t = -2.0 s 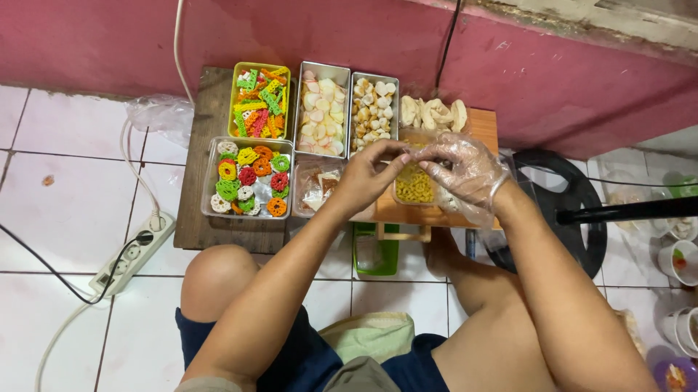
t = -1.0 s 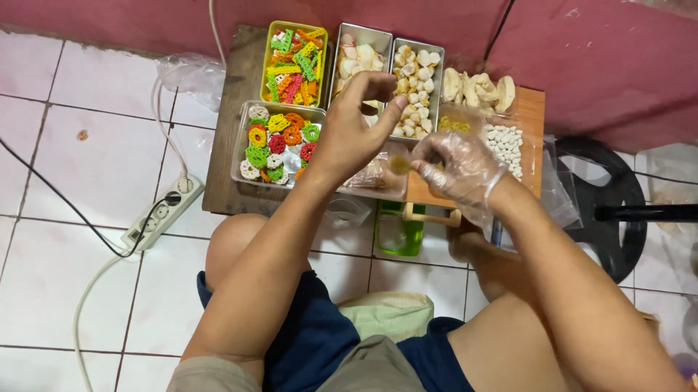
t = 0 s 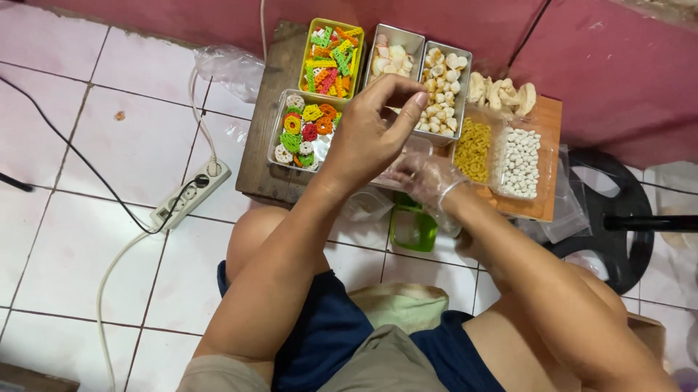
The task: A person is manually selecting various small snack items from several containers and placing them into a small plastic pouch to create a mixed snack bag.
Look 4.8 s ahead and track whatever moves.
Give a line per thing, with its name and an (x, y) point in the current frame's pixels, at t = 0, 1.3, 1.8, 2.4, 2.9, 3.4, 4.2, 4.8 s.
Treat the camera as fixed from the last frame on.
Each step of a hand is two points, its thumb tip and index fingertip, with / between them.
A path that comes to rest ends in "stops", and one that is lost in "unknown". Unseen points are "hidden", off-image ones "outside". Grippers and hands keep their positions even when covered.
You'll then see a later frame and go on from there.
clear plastic pouch of mixed snacks: (366, 205) (366, 205) (366, 205) (366, 205) (366, 205) (372, 212) (445, 213) (446, 172)
left hand: (421, 102)/(423, 97) (444, 244)/(442, 243) (402, 257)/(386, 268) (395, 267)/(382, 276) (382, 255)/(373, 263) (370, 225)/(373, 217) (480, 211)/(460, 218) (432, 186)/(439, 178)
right hand: (405, 176)/(400, 173) (562, 137)/(560, 126) (567, 139)/(561, 133) (556, 141)/(551, 128) (620, 155)/(617, 132) (546, 176)/(538, 163) (486, 206)/(475, 205) (516, 174)/(503, 177)

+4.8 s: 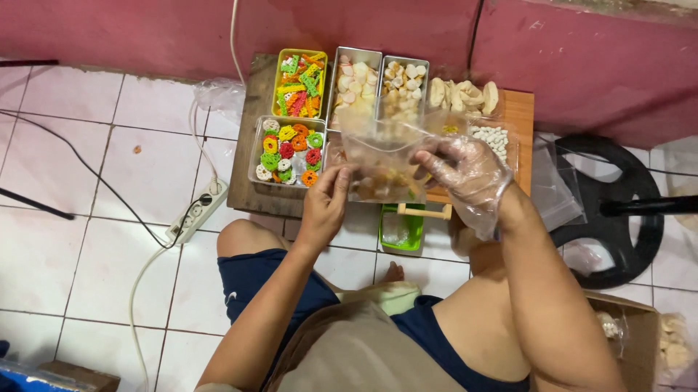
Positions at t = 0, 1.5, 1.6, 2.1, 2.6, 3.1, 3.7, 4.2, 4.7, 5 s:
clear plastic pouch of mixed snacks: (381, 161) (367, 167) (371, 174) (375, 187) (367, 156) (360, 151) (353, 163) (387, 157) (396, 174) (395, 188)
left hand: (346, 173)/(360, 166) (337, 169)/(349, 175) (334, 168)/(348, 173) (329, 175)/(344, 181) (390, 209)/(326, 151) (392, 206)/(337, 143) (324, 191)/(376, 154) (388, 223)/(354, 141) (387, 225)/(370, 150) (377, 226)/(384, 158)
right hand: (421, 154)/(418, 159) (401, 187)/(392, 171) (401, 192)/(390, 171) (393, 193)/(382, 166) (404, 169)/(394, 155) (396, 179)/(384, 167) (404, 164)/(405, 134) (447, 183)/(430, 111) (433, 169)/(433, 155) (410, 202)/(396, 200)

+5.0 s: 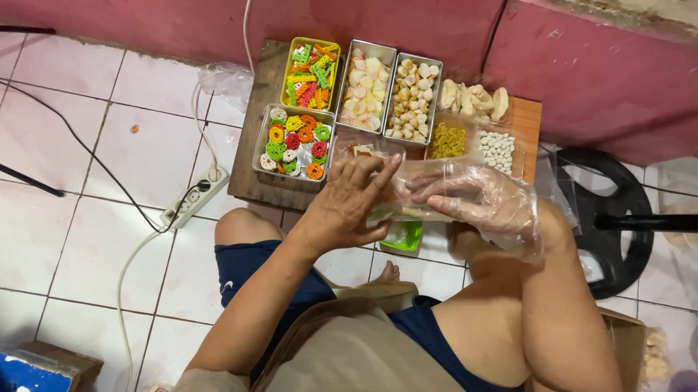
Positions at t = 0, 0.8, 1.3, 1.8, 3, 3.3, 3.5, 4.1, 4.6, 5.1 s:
small clear packet of yellow macaroni: hidden (384, 192) (394, 191) (397, 188) (355, 211) (349, 214) (347, 213) (354, 209) (346, 203) (346, 202)
clear plastic pouch of mixed snacks: (414, 187) (402, 186) (399, 184) (401, 181) (353, 218) (352, 217) (350, 214) (356, 208) (348, 204) (345, 206)
left hand: (386, 225)/(400, 156) (335, 180)/(354, 172) (327, 179)/(348, 189) (326, 179)/(347, 189) (347, 208)/(345, 210) (333, 207)/(332, 209) (331, 204)/(331, 207) (335, 200)/(331, 200) (331, 193)/(324, 192) (334, 214)/(333, 202)
right hand: (427, 202)/(411, 199) (439, 180)/(415, 185) (448, 187)/(422, 187) (452, 185)/(429, 184) (362, 231)/(368, 229) (366, 204)/(369, 195) (400, 173)/(401, 166) (452, 156)/(452, 150) (453, 154)/(453, 150) (463, 156)/(458, 150)

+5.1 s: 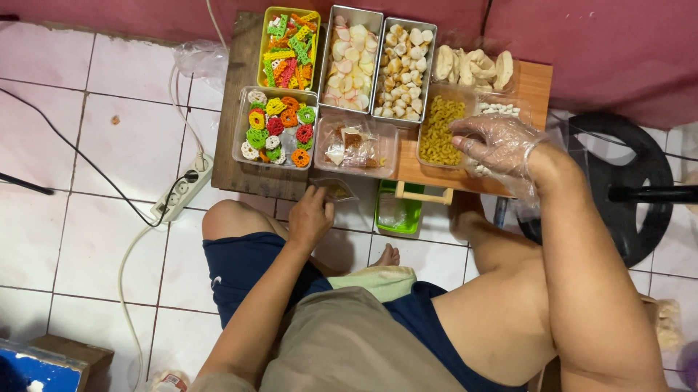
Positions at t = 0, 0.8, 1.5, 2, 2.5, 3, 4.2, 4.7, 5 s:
left hand: (327, 204)/(325, 190) (330, 203)/(325, 190) (364, 229)/(367, 221) (393, 220)/(387, 222) (405, 216)/(391, 217) (399, 221)/(398, 223) (379, 214)/(376, 225) (399, 221)/(396, 227) (398, 214)/(394, 216)
right hand: (459, 139)/(455, 131) (463, 143)/(460, 136) (477, 149)/(472, 133) (505, 163)/(494, 145) (506, 166)/(494, 148) (488, 163)/(479, 153) (433, 214)/(434, 212) (430, 207)/(429, 201) (427, 197)/(425, 190)

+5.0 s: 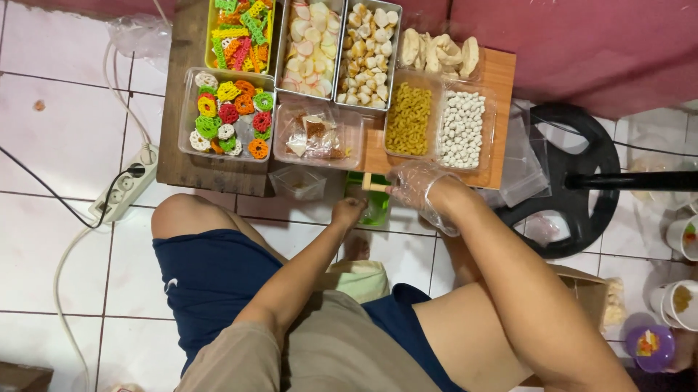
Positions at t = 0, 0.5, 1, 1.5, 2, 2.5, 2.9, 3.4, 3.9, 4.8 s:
small empty clear plastic bag: (369, 207) (362, 202) (354, 170) (363, 169) (360, 171) (364, 173) (363, 172) (359, 172) (361, 156) (363, 157)
left hand: (364, 203)/(360, 205) (349, 190)/(353, 196) (340, 161)/(344, 160) (374, 188)/(362, 153) (374, 188)/(357, 157) (370, 181)/(356, 152) (372, 181)/(356, 152) (371, 179)/(354, 150) (360, 161)/(358, 155) (356, 158)/(358, 155)
right hand: (393, 186)/(391, 179) (400, 175)/(396, 165) (378, 168)/(378, 170) (372, 177)/(378, 179) (374, 178)/(378, 177) (379, 163)/(380, 166) (376, 167)/(376, 162) (373, 172)/(374, 168) (366, 163)/(368, 164) (372, 157)/(374, 158)

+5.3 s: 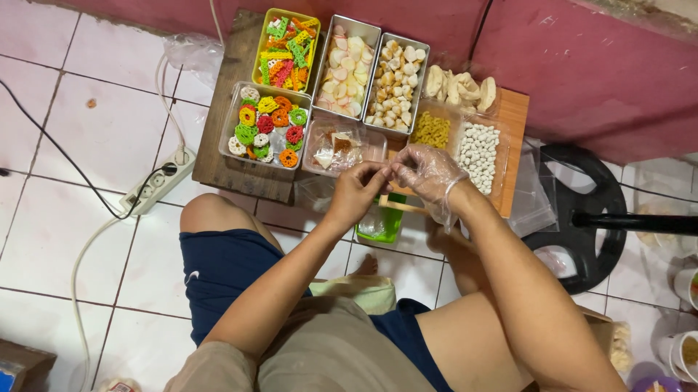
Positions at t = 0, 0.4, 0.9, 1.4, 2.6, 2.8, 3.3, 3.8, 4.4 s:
small empty clear plastic bag: (389, 166) (386, 167) (383, 163) (383, 174) (382, 179) (376, 174) (376, 182) (375, 188) (369, 183)
left hand: (388, 171)/(391, 169) (387, 174)/(387, 175) (379, 167)/(382, 169) (383, 194)/(387, 156) (393, 186)/(392, 161) (392, 180)/(388, 157) (389, 186)/(383, 164) (388, 194)/(384, 171) (381, 187)/(377, 164)
right hand: (397, 164)/(397, 168) (390, 173)/(396, 172) (395, 171)/(391, 171) (394, 178)/(401, 187) (395, 176)/(399, 187) (412, 160)/(410, 161) (477, 171)/(474, 144) (473, 164)/(470, 152) (477, 160)/(479, 150)

